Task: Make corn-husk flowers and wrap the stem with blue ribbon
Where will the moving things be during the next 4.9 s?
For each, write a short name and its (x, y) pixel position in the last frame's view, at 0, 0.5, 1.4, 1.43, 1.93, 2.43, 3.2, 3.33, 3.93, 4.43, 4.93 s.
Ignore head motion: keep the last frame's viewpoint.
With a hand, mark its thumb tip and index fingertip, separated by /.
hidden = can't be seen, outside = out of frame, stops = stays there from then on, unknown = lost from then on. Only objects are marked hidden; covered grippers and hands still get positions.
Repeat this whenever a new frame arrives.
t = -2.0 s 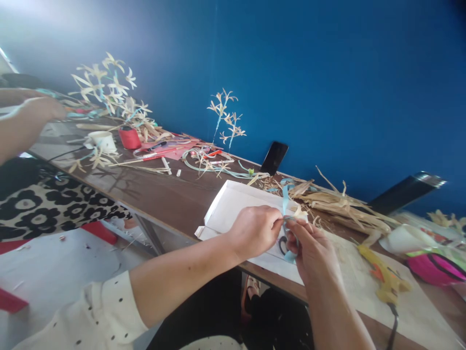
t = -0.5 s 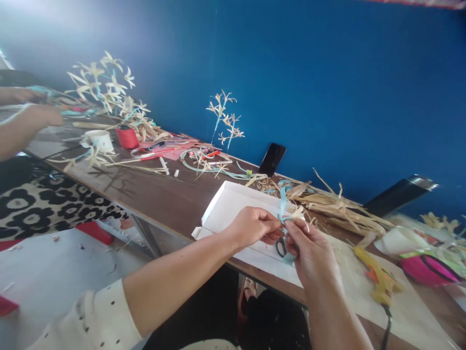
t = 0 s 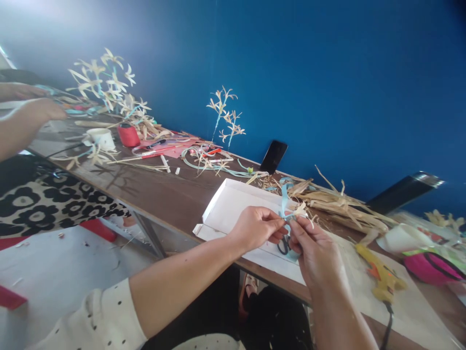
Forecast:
light blue ribbon: (286, 222) (287, 220) (286, 221) (287, 221) (284, 206) (287, 222) (291, 225) (292, 226) (291, 223) (290, 219) (290, 217)
left hand: (286, 220)/(285, 225) (284, 216)/(283, 223) (283, 221)/(282, 223) (283, 221)/(283, 224) (284, 218)/(284, 228) (290, 231)/(285, 208) (292, 222)/(286, 224) (292, 222)/(287, 225) (287, 220)/(286, 224) (285, 217)/(287, 222) (281, 215)/(284, 220)

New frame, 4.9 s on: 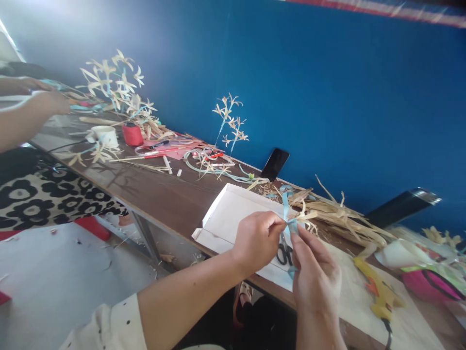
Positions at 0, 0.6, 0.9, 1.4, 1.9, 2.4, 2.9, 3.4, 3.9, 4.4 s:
corn-husk flower on thin stem: (301, 218) (295, 216) (299, 219) (304, 207) (298, 175) (288, 179) stops
light blue ribbon: (291, 227) (287, 231) (290, 235) (304, 241) (290, 204) (289, 205) stops
left hand: (283, 224)/(285, 230) (283, 226)/(288, 228) (283, 229)/(291, 222) (297, 202)/(296, 208) (275, 176)/(279, 180) (283, 182)/(281, 189) (285, 186)/(281, 190) stops
right hand: (294, 234)/(296, 225) (290, 220)/(292, 222) (296, 225)/(295, 226) (310, 206)/(305, 205) (303, 177)/(299, 178) (288, 182)/(286, 184) (284, 185)/(282, 185) (286, 185)/(285, 185) stops

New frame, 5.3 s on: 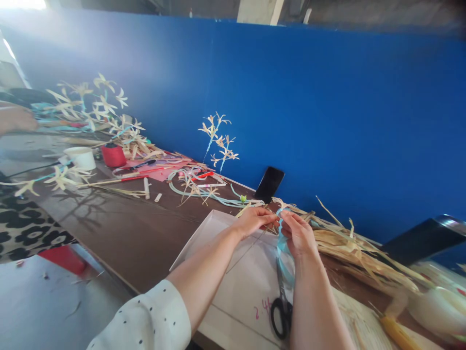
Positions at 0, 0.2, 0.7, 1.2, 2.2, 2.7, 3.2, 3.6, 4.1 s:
corn-husk flower on thin stem: (280, 208) (279, 208) (277, 205) (275, 204) (271, 203) (273, 200) (272, 201) (272, 202) (279, 203)
light blue ribbon: (282, 246) (281, 246) (282, 243) (281, 242) (280, 246) (280, 250) (279, 247) (278, 244) (278, 236)
left hand: (279, 216)/(279, 220) (279, 216)/(276, 220) (275, 213)/(272, 218) (270, 212)/(269, 216) (264, 212)/(265, 217) (266, 209)/(266, 215) (263, 209)/(264, 215) (264, 211)/(265, 216) (271, 213)/(272, 215)
right hand: (281, 212)/(282, 214) (279, 213)/(280, 213) (280, 214)/(279, 211) (277, 211)/(276, 207) (273, 211)/(272, 207) (271, 208)/(272, 205) (270, 208)/(272, 203) (270, 205)/(273, 204) (276, 205)/(277, 206)

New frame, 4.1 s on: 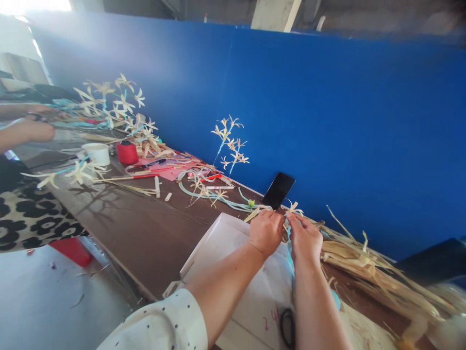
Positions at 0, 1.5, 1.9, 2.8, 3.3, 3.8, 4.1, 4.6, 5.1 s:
corn-husk flower on thin stem: (291, 211) (294, 215) (293, 213) (296, 208) (295, 209) (306, 209) stops
light blue ribbon: (289, 245) (295, 255) (295, 253) (294, 249) (293, 249) (294, 252) stops
left hand: (283, 220)/(284, 222) (294, 223)/(290, 226) (290, 219)/(287, 224) (286, 218)/(288, 225) (285, 218)/(287, 225) (293, 215)/(297, 213) (298, 216)/(301, 224) (303, 220)/(300, 226) (302, 222)/(294, 224)
right hand: (288, 212)/(288, 214) (294, 218)/(294, 218) (293, 219)/(291, 217) (291, 211)/(292, 215) (291, 211)/(291, 216) (303, 214)/(303, 214) (304, 215)/(303, 214) (302, 217)/(300, 216) (301, 218)/(297, 214)

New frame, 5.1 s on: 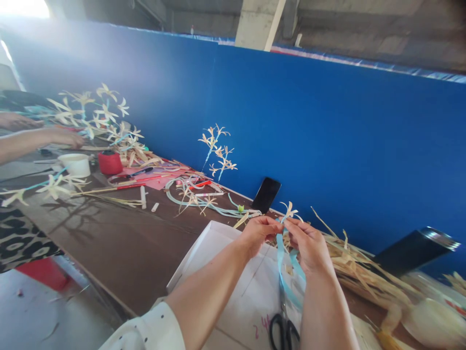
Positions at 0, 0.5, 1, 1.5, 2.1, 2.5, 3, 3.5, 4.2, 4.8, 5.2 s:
left hand: (285, 225)/(279, 227) (284, 222)/(278, 226) (281, 221)/(275, 225) (288, 225)/(284, 224) (285, 220)/(283, 223) (286, 219)/(284, 222) (284, 219)/(281, 222) (281, 218)/(278, 221) (278, 219)/(279, 221) (278, 219)/(278, 223) (287, 223)/(287, 226)

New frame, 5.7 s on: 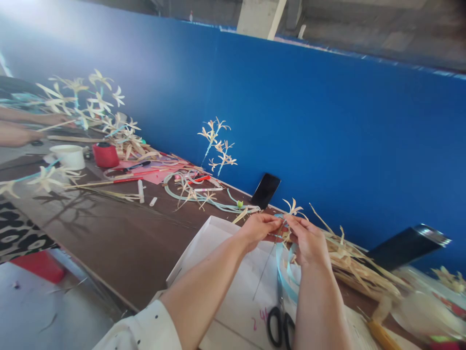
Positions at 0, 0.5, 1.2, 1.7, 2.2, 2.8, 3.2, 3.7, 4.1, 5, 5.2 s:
corn-husk flower on thin stem: (291, 212) (289, 210) (290, 209) (286, 215) (282, 215) (288, 223) stops
light blue ribbon: (279, 254) (279, 253) (282, 262) (282, 268) (283, 262) (286, 267) (283, 265) stops
left hand: (288, 219)/(285, 223) (288, 219)/(283, 223) (287, 223)/(280, 224) (283, 229)/(278, 231) (278, 225)/(275, 229) (285, 232)/(282, 237) (286, 235)/(276, 238) (282, 235)/(277, 237) (281, 233)/(274, 235) stops
right hand: (287, 214)/(286, 215) (284, 215)/(284, 214) (287, 216)/(285, 212) (290, 231)/(284, 222) (280, 221)/(279, 224) (284, 226)/(282, 229) (286, 229)/(283, 231) (284, 230)/(280, 226) stops

